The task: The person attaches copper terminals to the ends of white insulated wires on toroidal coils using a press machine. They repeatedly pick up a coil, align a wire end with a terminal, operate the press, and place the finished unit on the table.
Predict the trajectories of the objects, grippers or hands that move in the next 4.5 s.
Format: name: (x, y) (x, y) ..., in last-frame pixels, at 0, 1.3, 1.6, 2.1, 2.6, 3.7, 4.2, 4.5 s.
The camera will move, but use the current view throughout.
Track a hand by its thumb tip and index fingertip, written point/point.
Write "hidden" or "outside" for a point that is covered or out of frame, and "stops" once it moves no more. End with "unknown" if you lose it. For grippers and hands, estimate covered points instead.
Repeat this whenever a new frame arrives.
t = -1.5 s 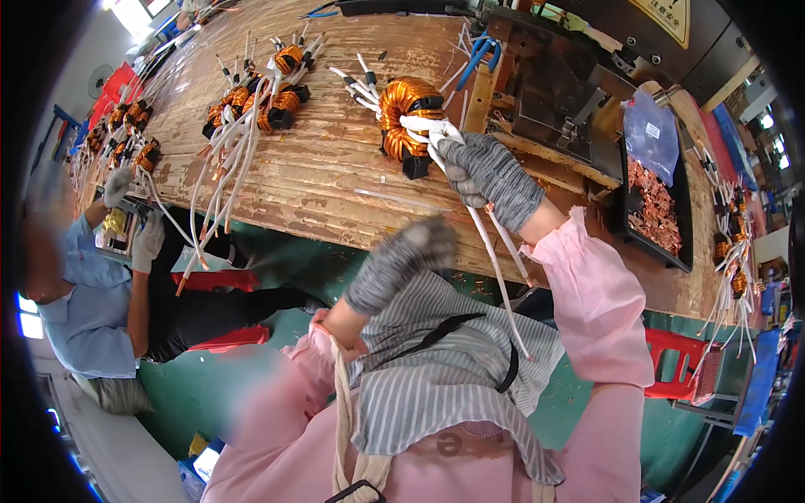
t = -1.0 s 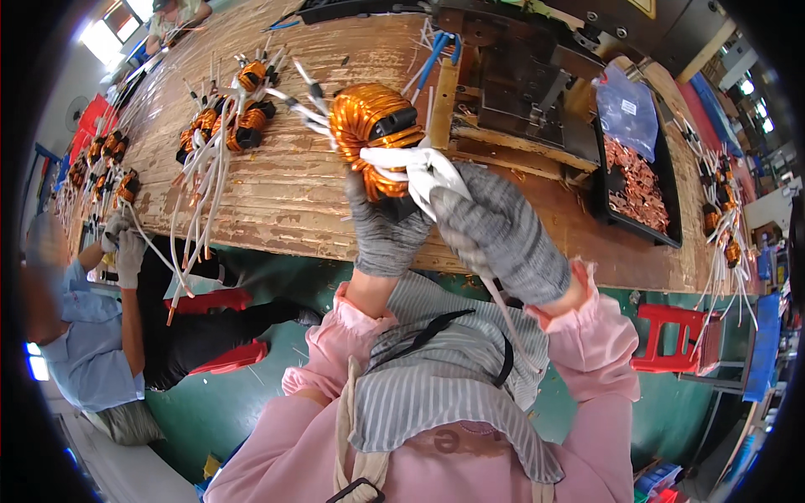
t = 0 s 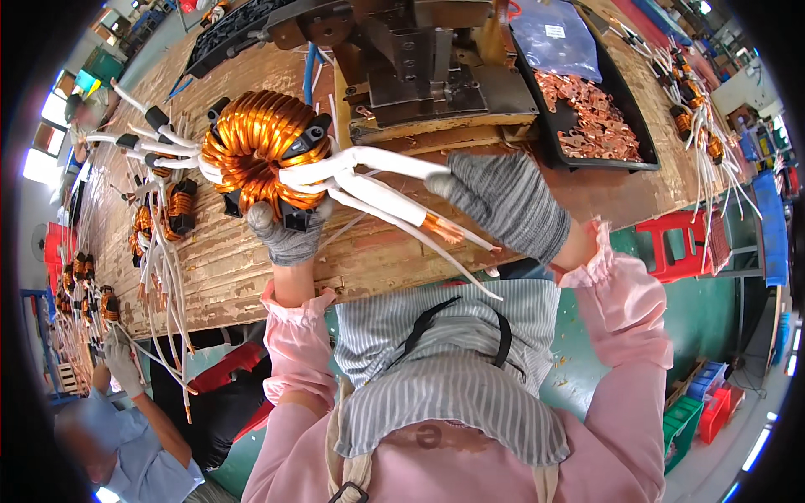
copper toroidal coil with white leads: (264, 153) (278, 149) (284, 159) (257, 167) (245, 164) stops
small copper ring terminal: hidden hidden hidden hidden hidden (457, 137) (440, 150) (432, 154)
left hand: (247, 215)/(273, 147) (271, 210)/(275, 147) (273, 230)/(282, 149) (244, 245)/(258, 167) (238, 243)/(251, 165) (240, 234)/(254, 159) stops
right hand: (438, 191)/(459, 181) (437, 193)/(443, 159) (460, 215)/(461, 236) (502, 260)/(501, 242) (586, 152)/(589, 137) (494, 150)/(481, 122) (476, 171)/(460, 139) (465, 174)/(448, 145)

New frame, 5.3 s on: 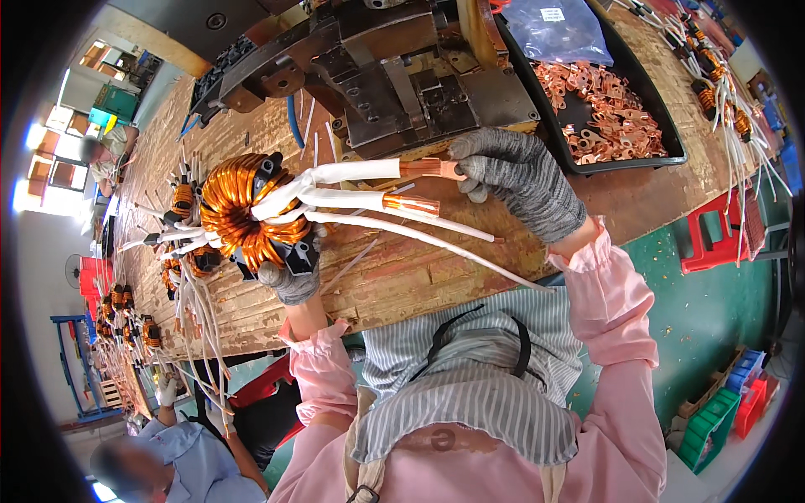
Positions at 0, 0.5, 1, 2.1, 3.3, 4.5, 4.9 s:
copper toroidal coil with white leads: (254, 214) (253, 205) (256, 198) (256, 199) (272, 225) (272, 212) (269, 214)
small copper ring terminal: (443, 169) (426, 126) (423, 103) (416, 110) (465, 207) (444, 180) (442, 181)
left hand: (259, 275)/(259, 202) (268, 262)/(260, 201) (270, 250)/(263, 194) (268, 248)/(266, 194) (254, 274)/(248, 209) (261, 268)/(261, 208) (262, 268)/(261, 201)
right hand: (476, 163)/(459, 156) (455, 114)/(443, 106) (442, 93)/(432, 88) (536, 46)/(534, 41) (499, 173)/(490, 159) (571, 109)/(577, 105) (583, 132)/(581, 123)

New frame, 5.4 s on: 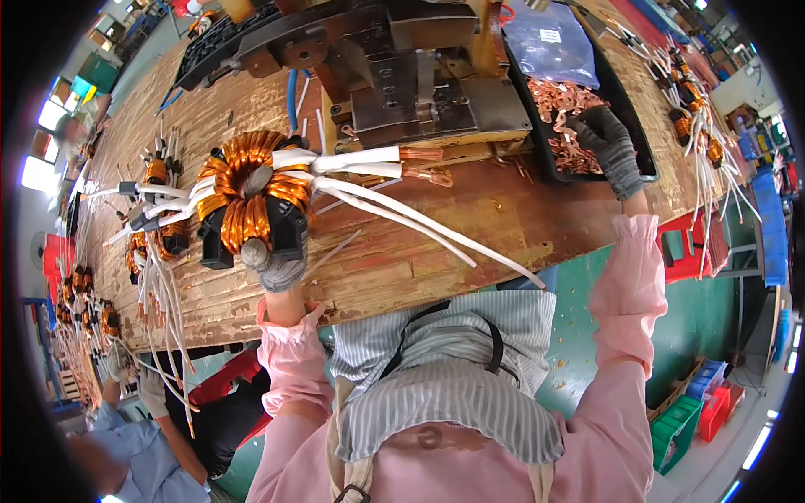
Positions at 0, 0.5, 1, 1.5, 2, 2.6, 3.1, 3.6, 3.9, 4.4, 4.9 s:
copper toroidal coil with white leads: (253, 192) (252, 193) (248, 192) (250, 191) hidden hidden hidden hidden (232, 187) (216, 184) (212, 192)
small copper ring terminal: (435, 177) (435, 177) (437, 177) (436, 177) hidden hidden hidden hidden (439, 164) (422, 153) (421, 148)
small copper ring terminal: hidden hidden (501, 175) (493, 194) (491, 187) (442, 144) (428, 157) (431, 151) (432, 127) (427, 108) (423, 100)
left hand: (245, 253)/(246, 184) (265, 239)/(239, 192) (238, 248)/(240, 184) (244, 250)/(243, 180) unknown
right hand: (573, 128)/(578, 120) (556, 148)/(558, 135) (520, 201)/(520, 186) (505, 196)/(506, 186) (498, 197)/(494, 182) (464, 147)/(460, 128) (457, 165)/(451, 144) (451, 146)/(445, 139) (456, 124)/(447, 113) (453, 103)/(444, 96) (444, 88)/(434, 88)

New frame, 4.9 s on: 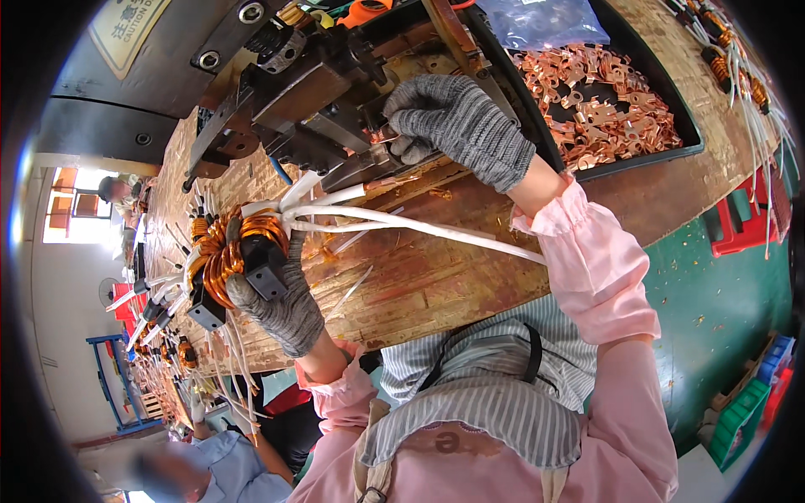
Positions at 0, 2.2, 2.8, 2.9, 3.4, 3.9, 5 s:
copper toroidal coil with white leads: (237, 255) (735, 214) (674, 11) (648, 2) stops
left hand: (233, 282)/(225, 236) (571, 358)/(623, 307) (460, 330)/(451, 300) (459, 329)/(450, 300) (249, 282)/(224, 272) (237, 319)/(213, 301) (172, 320)/(184, 304)
right hand: (397, 115)/(391, 116) (707, 296)/(696, 258) (693, 55)/(697, 61) (697, 41)/(699, 39) (574, 166)/(576, 144) (565, 170)/(577, 147) (563, 167)/(571, 144)

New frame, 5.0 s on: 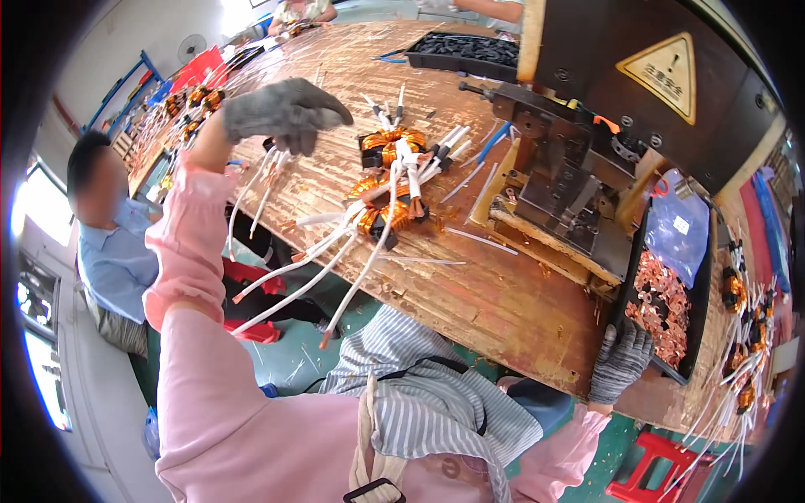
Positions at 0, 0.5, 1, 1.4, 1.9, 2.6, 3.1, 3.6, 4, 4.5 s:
copper toroidal coil with white leads: (390, 209) (390, 209) (390, 209) (388, 203) (397, 229) (384, 229) (430, 231) (417, 242) (459, 256) (387, 227)
copper toroidal coil with white leads: (392, 148) (390, 150) (367, 140) stops
left hand: (341, 119)/(345, 123) (396, 208)/(404, 189) (278, 156)/(287, 149) (355, 237)/(345, 199) (360, 287)/(360, 261) (342, 272)/(344, 248) (377, 324)/(399, 293) (358, 349)/(361, 326) (325, 355)/(341, 343) (354, 246)/(385, 244)
right hand: (616, 327)/(630, 320) (615, 325)/(627, 320) (616, 328)/(631, 322) (617, 326)/(631, 321) (595, 333)/(609, 324) (358, 280)/(364, 276) (398, 258)/(379, 259) (417, 299)/(395, 315) (473, 315)/(468, 319) (397, 319)/(393, 295)

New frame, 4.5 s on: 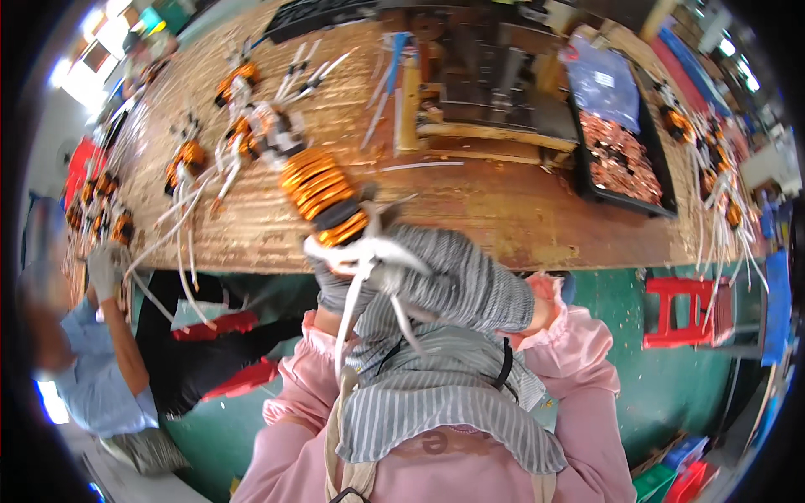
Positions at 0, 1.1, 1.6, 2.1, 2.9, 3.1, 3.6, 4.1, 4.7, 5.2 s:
copper toroidal coil with white leads: (323, 195) (376, 120) (335, 104) (335, 105) (342, 107) (343, 106) (342, 105) (339, 108) (354, 99) (347, 101)
small copper ring terminal: hidden hidden hidden (526, 175) (501, 161) (495, 168) (504, 172) (499, 159) (503, 159) (512, 133)
left hand: (297, 238)/(326, 219) (322, 172)/(348, 124) (298, 151)/(328, 110) (292, 152)/(325, 110) (301, 143)/(328, 111) (302, 141)/(332, 110) (299, 143)/(330, 102) (303, 146)/(332, 103) (314, 149)/(341, 94) (314, 145)/(333, 101)
right hand: (389, 279)/(369, 257) (549, 168)/(545, 173) (595, 156)/(600, 149) (538, 169)/(536, 167) (517, 168)/(510, 148) (512, 176)/(506, 157) (524, 176)/(505, 169) (519, 157)/(499, 166) (517, 155)/(502, 158) (534, 131)/(522, 121)

